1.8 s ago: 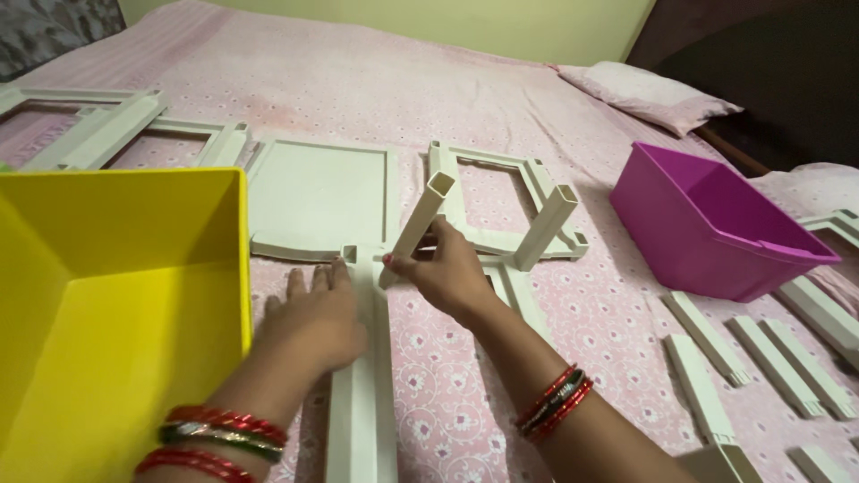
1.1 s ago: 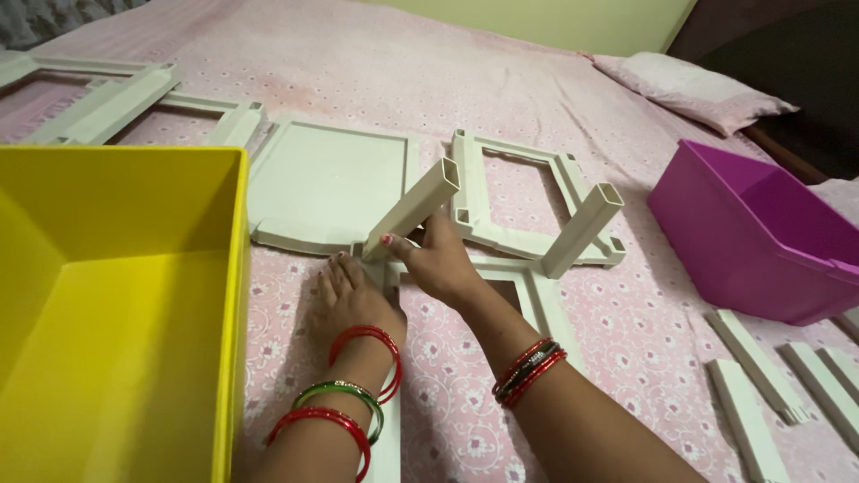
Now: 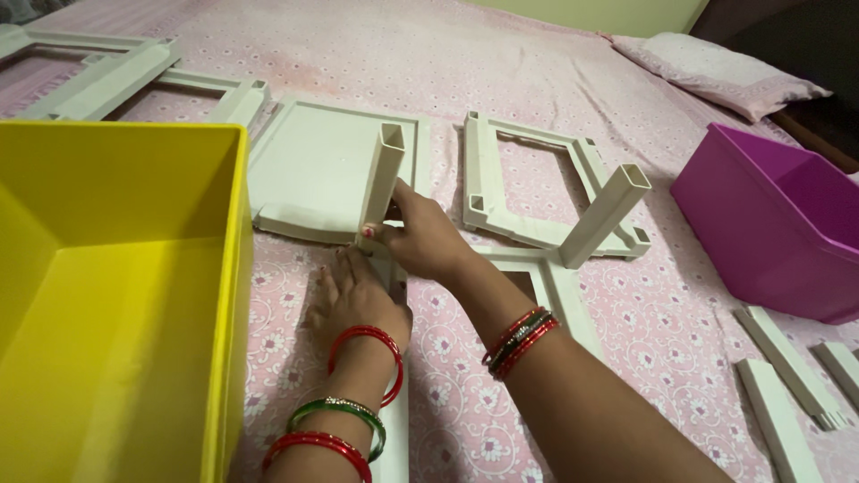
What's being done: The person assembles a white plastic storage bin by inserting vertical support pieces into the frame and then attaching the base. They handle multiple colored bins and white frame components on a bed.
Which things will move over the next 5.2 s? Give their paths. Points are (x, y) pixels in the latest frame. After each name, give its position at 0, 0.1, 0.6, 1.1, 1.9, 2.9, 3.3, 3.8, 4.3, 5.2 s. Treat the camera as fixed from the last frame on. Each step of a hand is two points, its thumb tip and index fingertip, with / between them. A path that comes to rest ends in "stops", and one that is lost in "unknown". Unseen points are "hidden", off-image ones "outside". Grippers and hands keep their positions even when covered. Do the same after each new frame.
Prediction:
left hand: (403, 288)/(347, 245) (403, 285)/(348, 245) (402, 286)/(348, 244) (402, 282)/(343, 245) (401, 294)/(345, 243) (631, 428)/(615, 271) outside outside outside outside/(748, 414)
right hand: (365, 230)/(368, 190) (366, 229)/(370, 194) (360, 234)/(376, 207) (360, 235)/(369, 209) (405, 256)/(418, 203) (688, 429)/(726, 311) outside outside outside outside/(770, 436)

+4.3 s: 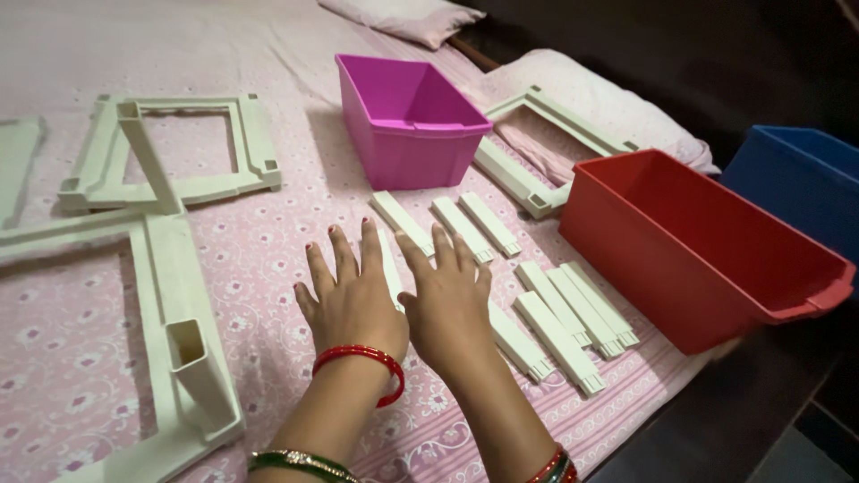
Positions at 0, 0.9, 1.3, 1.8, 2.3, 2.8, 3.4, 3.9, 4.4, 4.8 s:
white plastic support post: (389, 268) (389, 268) (383, 266) (333, 252) (276, 166) outside outside outside outside outside
left hand: (390, 306)/(365, 219) (372, 333)/(357, 279) (365, 313)/(348, 275) (362, 278)/(300, 247) (312, 228)/(291, 197) (31, 267)/(31, 202) outside outside outside outside
right hand: (404, 302)/(403, 233) (376, 325)/(373, 287) (381, 309)/(387, 285) (368, 301)/(376, 272) (309, 273)/(335, 215) (74, 291)/(96, 215) outside outside outside outside

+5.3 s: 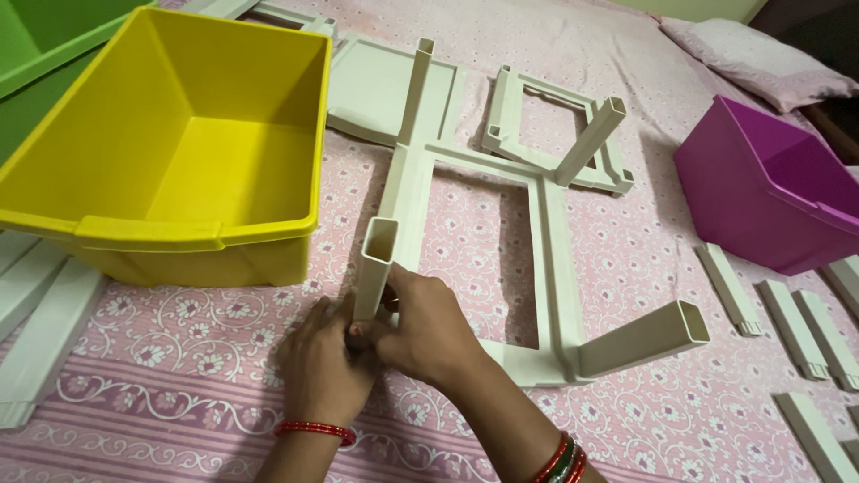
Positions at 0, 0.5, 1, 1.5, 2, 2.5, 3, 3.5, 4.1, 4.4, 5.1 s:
white plastic support post: (373, 275) (367, 280) (370, 272) (377, 249) hidden hidden hidden hidden hidden hidden hidden
left hand: (368, 339)/(351, 286) (360, 342)/(350, 292) (349, 326)/(350, 269) (362, 285)/(341, 178) (393, 222)/(360, 125) (478, 183)/(470, 86) outside outside outside unknown
right hand: (359, 332)/(373, 294) (355, 337)/(374, 293) (351, 333)/(363, 288) (348, 277)/(376, 198) (376, 202)/(414, 145) (484, 183)/(523, 122) outside outside unknown

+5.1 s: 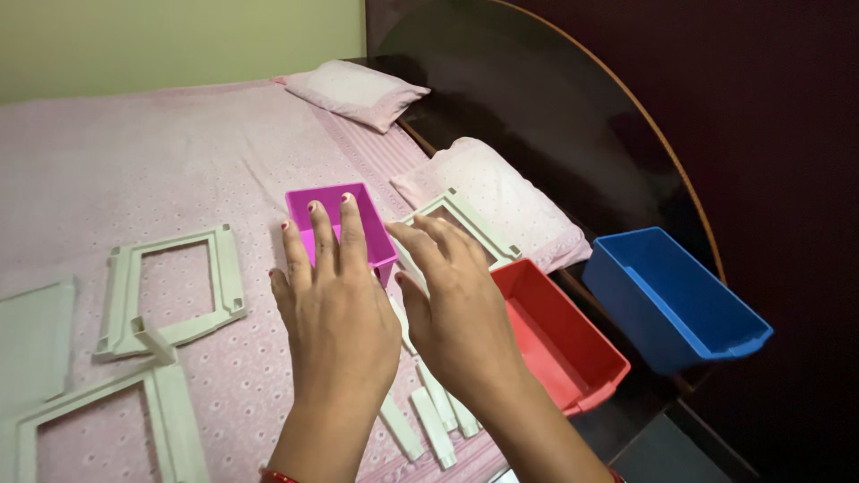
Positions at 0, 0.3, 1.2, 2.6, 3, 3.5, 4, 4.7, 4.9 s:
white rectangular plastic frame: (454, 237) (454, 237) (454, 237) (454, 237) (448, 254) (450, 228) (453, 197) (395, 216) (345, 239)
left hand: (372, 274)/(343, 197) (414, 209)/(395, 154) (420, 253)/(411, 231) (417, 278)/(411, 266) (417, 275)/(411, 263) (415, 257)/(400, 249) (408, 230)/(417, 236) (355, 259)/(349, 261) (299, 299)/(295, 298)
right hand: (404, 283)/(393, 225) (439, 212)/(432, 166) (428, 249)/(430, 225) (423, 302)/(437, 280) (426, 291)/(439, 276) (423, 253)/(435, 252) (421, 230)/(435, 217) (375, 279)/(394, 230) (342, 358)/(360, 298)

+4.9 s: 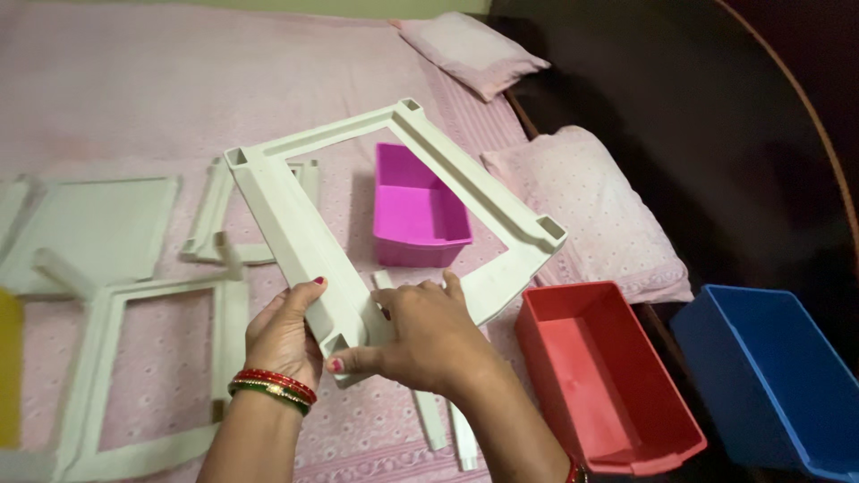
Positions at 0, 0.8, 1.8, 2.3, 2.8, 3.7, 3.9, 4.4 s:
white rectangular plastic frame: (389, 225) outside outside outside outside outside stops
left hand: (319, 284)/(319, 279) outside outside outside/(7, 448) outside outside outside outside
right hand: (337, 373)/(383, 302) outside outside outside/(48, 452) outside/(34, 452) outside/(32, 442) outside/(50, 440) outside/(53, 434)

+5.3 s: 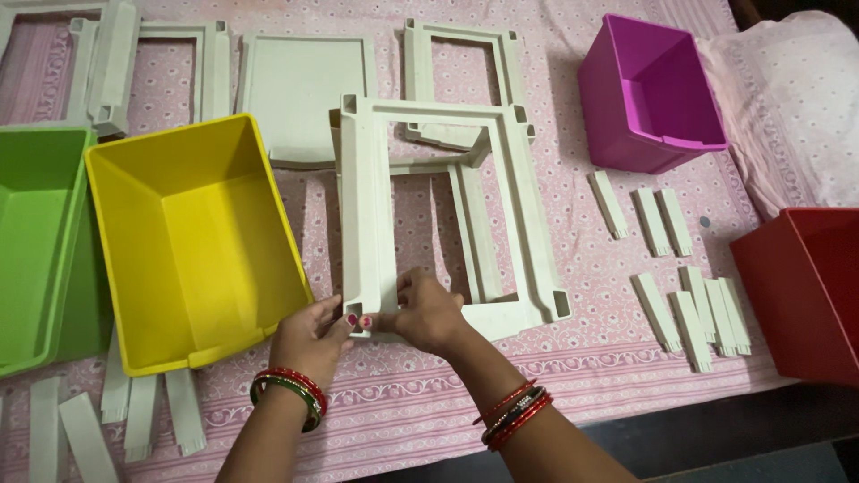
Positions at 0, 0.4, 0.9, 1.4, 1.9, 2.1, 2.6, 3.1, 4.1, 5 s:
left hand: (351, 320)/(341, 297) (347, 321)/(342, 297) (358, 324)/(343, 303) (360, 333)/(346, 311) (342, 320)/(351, 319) (342, 318)/(356, 321) (362, 310)/(369, 325) (350, 303)/(364, 319) (359, 307)/(368, 324) (433, 295)/(393, 257)
right hand: (363, 326)/(402, 288) (367, 323)/(398, 285) (374, 323)/(396, 284) (364, 323)/(391, 293) (360, 335)/(381, 336) (364, 337)/(376, 335) (359, 337)/(395, 309) (375, 325)/(395, 317) (358, 330)/(393, 295) (441, 313)/(485, 256)

